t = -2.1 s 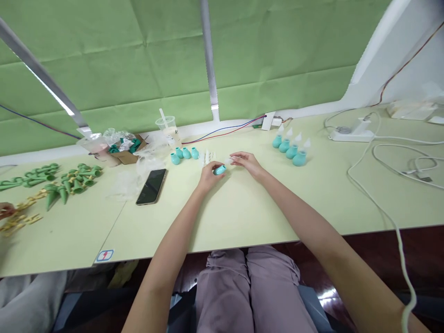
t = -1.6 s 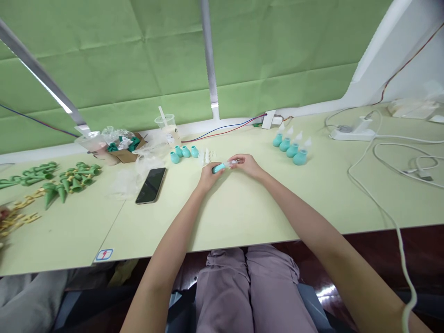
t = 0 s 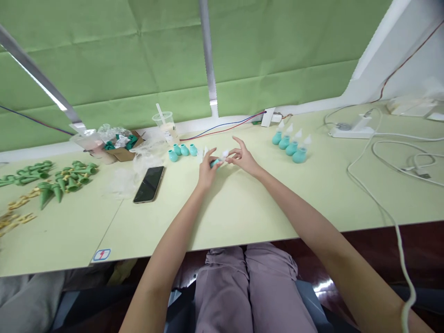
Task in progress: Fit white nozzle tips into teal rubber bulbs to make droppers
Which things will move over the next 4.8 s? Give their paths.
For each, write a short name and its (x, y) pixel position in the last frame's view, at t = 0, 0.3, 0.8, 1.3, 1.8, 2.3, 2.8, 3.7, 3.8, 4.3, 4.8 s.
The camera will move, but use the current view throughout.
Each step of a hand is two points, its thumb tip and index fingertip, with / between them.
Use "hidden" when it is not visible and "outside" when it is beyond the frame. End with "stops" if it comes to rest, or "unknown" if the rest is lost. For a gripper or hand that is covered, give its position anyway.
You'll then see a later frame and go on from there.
teal rubber bulb: (215, 163) (217, 169) (230, 158) (233, 158) (233, 159) (231, 159) (239, 152) (264, 140) stops
white nozzle tip: (225, 155) (218, 153) (233, 146) (233, 144) (232, 148) (231, 151) (241, 142) hidden hidden hidden (269, 130)
left hand: (222, 161)/(216, 150) (217, 157)/(214, 152) (193, 152)/(192, 150) (188, 153)/(192, 153) (191, 152)/(196, 155) (193, 153)/(199, 157) (194, 154)/(200, 157) (193, 154)/(199, 157) (194, 154)/(199, 157) (192, 154)/(198, 157) (185, 155)/(189, 156)
right hand: (225, 161)/(226, 143) (216, 172)/(215, 159) (227, 157)/(227, 154) (228, 156)/(230, 156) (227, 157)/(229, 157) (227, 161)/(229, 159) (235, 152)/(236, 147) (261, 130)/(268, 127) (262, 130)/(270, 127) (257, 121)/(266, 113) (201, 164)/(196, 157)

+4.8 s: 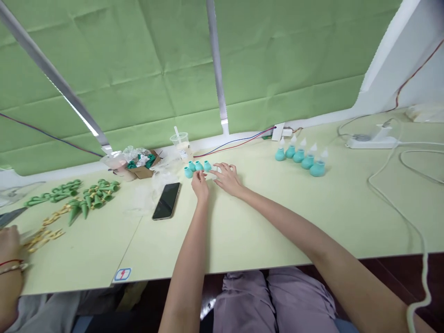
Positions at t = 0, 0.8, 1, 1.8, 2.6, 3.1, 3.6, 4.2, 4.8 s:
white nozzle tip: hidden (219, 169) (218, 169) (215, 171) (218, 172) (231, 178) (232, 181) stops
left hand: (200, 171)/(203, 171) (211, 171)/(209, 167) (220, 172)/(217, 168) (217, 172)/(216, 168) (220, 174)/(219, 170) (233, 181)/(230, 180) (234, 184)/(232, 182) stops
right hand: (215, 179)/(210, 172) (222, 168)/(222, 169) (222, 168)/(223, 168) (224, 168)/(222, 168) (223, 167)/(222, 167) (236, 177)/(234, 177) stops

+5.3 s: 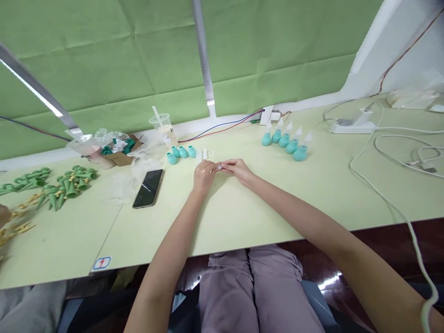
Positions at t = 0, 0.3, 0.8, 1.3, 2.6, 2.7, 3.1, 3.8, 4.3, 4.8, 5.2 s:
white nozzle tip: (219, 166) (219, 166) (219, 167) (221, 164) (241, 156) (242, 156) (241, 154) (242, 157) stops
small white nozzle base: hidden hidden hidden hidden hidden hidden hidden (206, 164) (213, 168) (216, 167) (217, 171)
left hand: (218, 166)/(220, 167) (217, 166)/(219, 168) (216, 166)/(219, 168) (221, 167)/(222, 161) (201, 164)/(197, 157) (201, 163)/(196, 157) (202, 166)/(199, 157) (206, 166)/(208, 162) (212, 171)/(213, 166) (213, 170)/(214, 166) (218, 172)/(218, 168)
right hand: (221, 165)/(220, 164) (221, 165)/(220, 163) (220, 166)/(219, 165) (222, 159)/(220, 160) (242, 155)/(239, 158) (242, 156)/(239, 157) (238, 154)/(239, 152) (220, 158)/(216, 156) (214, 156)/(214, 157) (214, 158)/(212, 159) (219, 167)/(216, 168)

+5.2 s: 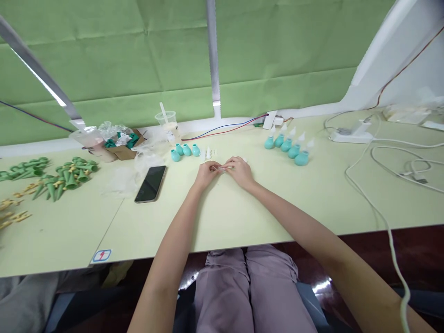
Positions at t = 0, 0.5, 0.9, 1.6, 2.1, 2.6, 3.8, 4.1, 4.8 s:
small white nozzle base: (221, 170) (220, 169) (220, 169) (222, 169) (221, 169) (222, 166) (222, 163) (223, 164) (216, 162)
left hand: (222, 171)/(221, 168) (221, 171)/(221, 167) (222, 171)/(221, 167) (224, 168)/(223, 165) (226, 167)/(227, 166) (225, 164)/(224, 163) (224, 163)/(223, 160) (227, 165)/(225, 161) (216, 156)/(218, 153)
right hand: (223, 166)/(220, 167) (224, 167)/(220, 166) (224, 169)/(219, 167) (225, 167)/(222, 167) (223, 167)/(221, 167) (221, 165)/(222, 161) (223, 162)/(222, 163) (224, 161)/(222, 162) (243, 159)/(241, 159)

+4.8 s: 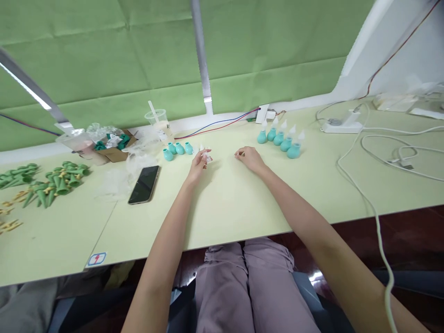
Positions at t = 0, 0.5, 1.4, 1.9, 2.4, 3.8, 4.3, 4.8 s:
teal rubber bulb: (168, 155) (168, 155) (168, 155) (168, 155) (168, 155) (210, 158) (212, 161) (211, 162)
white nozzle tip: (238, 154) (223, 154) (221, 163) (220, 162) (222, 165) (228, 153) (222, 157) (221, 160)
small white nozzle base: (209, 159) (213, 160) (217, 165) (218, 163) (220, 167) (225, 154) (219, 159) (218, 160)
left hand: (207, 154)/(210, 151) (216, 161)/(217, 160) (218, 167)/(217, 168) (217, 165)/(219, 166) (219, 165)/(220, 173) (212, 158)/(211, 155) (216, 162)/(216, 159) (216, 163)/(216, 160)
right hand: (236, 156)/(234, 155) (222, 155)/(223, 152) (223, 163)/(221, 164) (221, 162)/(220, 160) (219, 162)/(219, 161) (228, 149)/(228, 150) (222, 155)/(221, 154) (220, 158)/(218, 158)

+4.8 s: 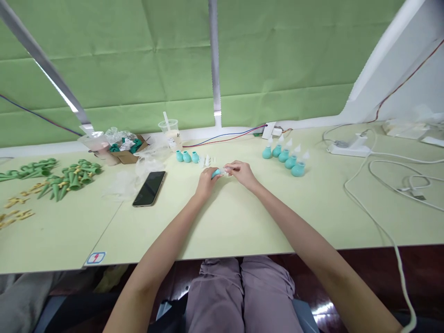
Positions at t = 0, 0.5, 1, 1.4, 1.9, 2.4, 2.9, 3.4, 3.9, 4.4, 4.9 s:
teal rubber bulb: (216, 173) (216, 174) (217, 176) (221, 174) (234, 164) (241, 162) (240, 167) (261, 156) (272, 158) stops
white nozzle tip: (226, 171) (226, 173) (226, 175) (228, 160) (238, 148) (245, 147) (241, 153) (259, 146) (273, 147) stops
small white nozzle base: (223, 171) (222, 173) (223, 176) (225, 165) (237, 155) (244, 154) (240, 159) hidden hidden hidden hidden
left hand: (221, 174)/(221, 171) (221, 176)/(221, 174) (226, 178)/(225, 172) (214, 163)/(214, 159) (181, 159)/(182, 158) (185, 164)/(190, 165) (190, 165)/(194, 167) (192, 166)/(196, 167) stops
right hand: (225, 169)/(223, 169) (225, 172)/(222, 172) (224, 174)/(222, 172) (221, 172)/(219, 163) (234, 160)/(231, 160) (240, 160)/(239, 160) (235, 165)/(238, 164) (258, 157)/(261, 153) (271, 159)/(276, 153) (272, 152)/(285, 147) (219, 172)/(216, 168)

